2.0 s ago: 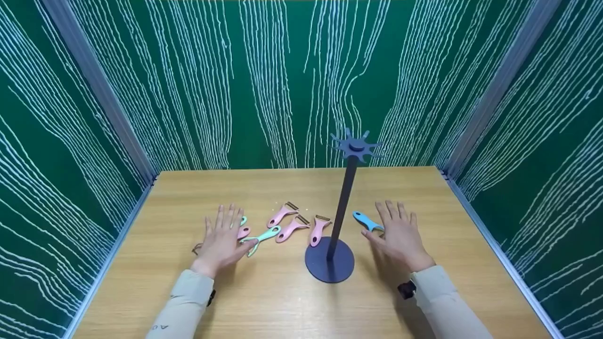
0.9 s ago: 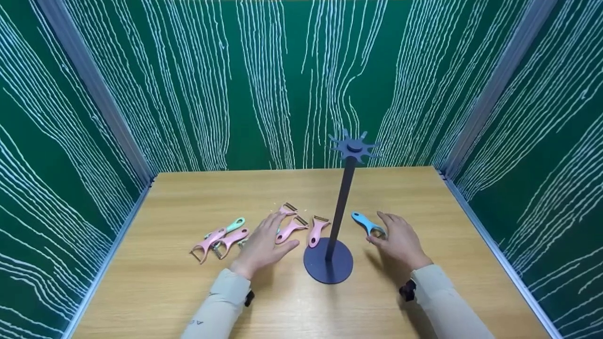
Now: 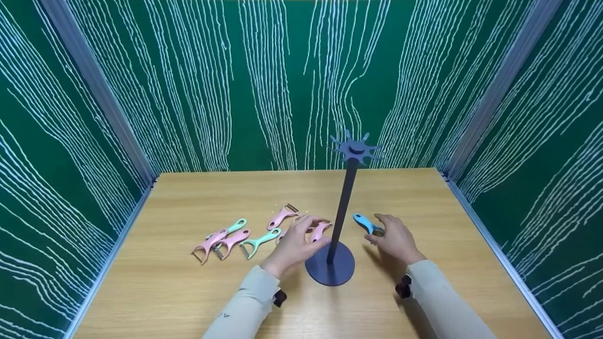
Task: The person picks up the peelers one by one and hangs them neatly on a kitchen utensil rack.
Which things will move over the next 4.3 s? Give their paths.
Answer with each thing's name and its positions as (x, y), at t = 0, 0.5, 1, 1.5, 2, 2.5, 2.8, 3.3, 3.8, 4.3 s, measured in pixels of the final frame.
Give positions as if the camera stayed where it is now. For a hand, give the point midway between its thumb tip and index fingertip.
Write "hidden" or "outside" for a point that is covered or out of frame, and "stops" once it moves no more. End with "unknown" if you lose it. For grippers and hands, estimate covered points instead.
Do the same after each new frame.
blue peeler: (369, 225) (368, 225) (368, 225) (367, 224) (366, 223) (367, 223) (369, 217) (370, 211) (372, 202) (372, 195)
left hand: (341, 228) (352, 229) stops
right hand: (382, 223) (380, 219) (381, 220) (381, 220) (379, 221) (379, 222) (381, 215) (382, 210) (383, 202) (384, 195)

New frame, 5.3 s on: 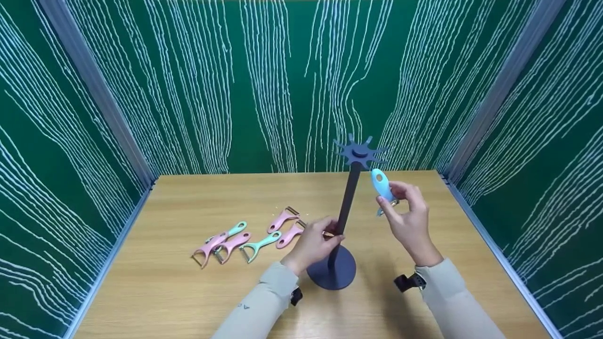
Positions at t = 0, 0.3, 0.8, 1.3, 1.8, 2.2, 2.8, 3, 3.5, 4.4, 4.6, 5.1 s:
blue peeler: (384, 190) (388, 188) (396, 184) (392, 179) (380, 180) (377, 180) (372, 184) stops
left hand: (357, 230) (357, 231) (357, 230) (355, 231) (356, 231) (356, 231) (346, 227) (340, 226) (322, 229) (303, 232) (296, 233) (279, 230)
right hand: (395, 190) (399, 187) (406, 183) (403, 178) (391, 180) (387, 181) (388, 193) (389, 199) (375, 217) (350, 225) (347, 225) (344, 227)

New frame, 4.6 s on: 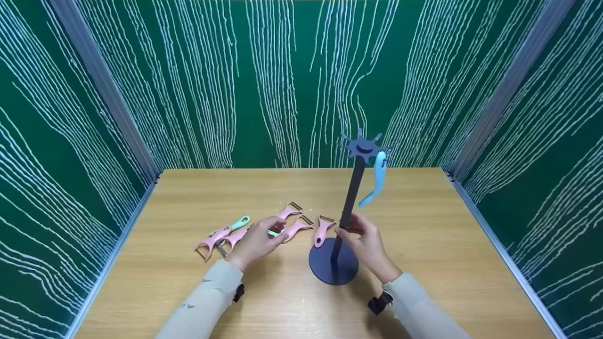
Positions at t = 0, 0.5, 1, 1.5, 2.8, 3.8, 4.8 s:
pink peeler: (213, 239) (213, 239) (213, 239) (213, 239) (217, 237) (214, 231) (225, 203)
left hand: (300, 228) (283, 225) (266, 225) (251, 226) (229, 230) (226, 230) (239, 202)

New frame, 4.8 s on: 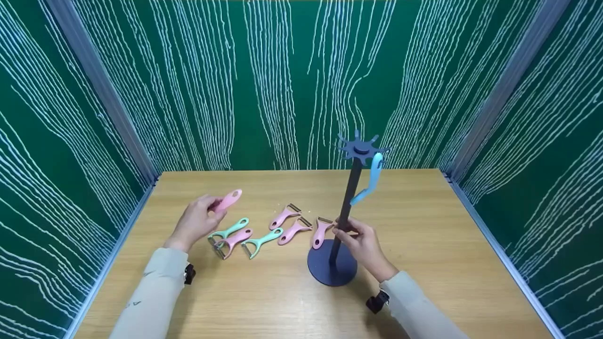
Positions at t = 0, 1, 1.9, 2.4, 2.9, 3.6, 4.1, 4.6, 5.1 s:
pink peeler: (223, 204) (249, 187) (281, 176) (298, 174) (319, 175) (342, 179) (348, 180) (346, 180) (354, 179)
left hand: (238, 204) (266, 188) (296, 179) (314, 177) (332, 181) (354, 184) (360, 184) (355, 185) (332, 188)

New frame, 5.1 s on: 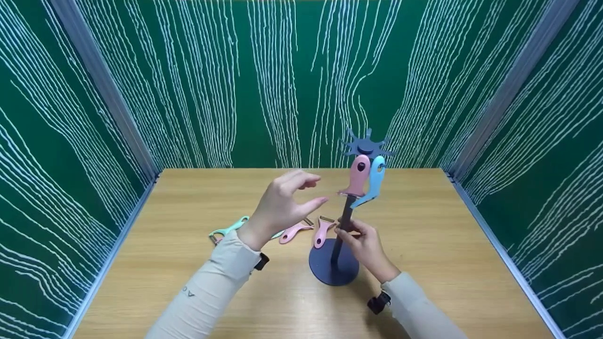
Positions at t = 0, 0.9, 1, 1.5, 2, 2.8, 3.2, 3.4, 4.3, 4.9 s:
pink peeler: (236, 239) (236, 239) (236, 239) (236, 239) (236, 239) (239, 237) (240, 235) (239, 235) (237, 222) (242, 209)
left hand: (335, 188) (293, 206) (291, 208) (273, 220) (259, 229) (252, 236) (249, 235) (249, 236) (250, 221) (255, 209)

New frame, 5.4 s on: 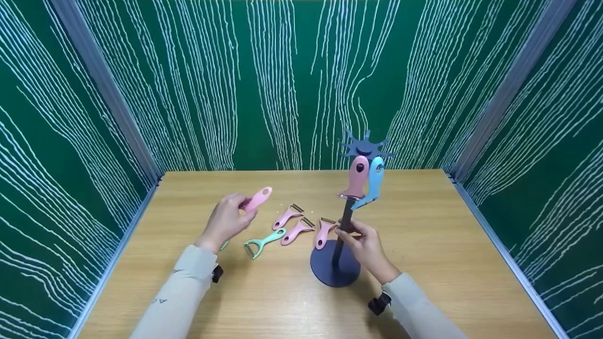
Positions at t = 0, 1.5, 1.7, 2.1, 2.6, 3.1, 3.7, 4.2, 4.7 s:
pink peeler: (254, 202) (294, 181) (298, 178) (308, 173) (319, 168) (331, 171) (340, 179) (343, 179) (346, 180)
left hand: (269, 204) (308, 182) (311, 179) (321, 175) (332, 171) (343, 175) (351, 185) (356, 186) (336, 189)

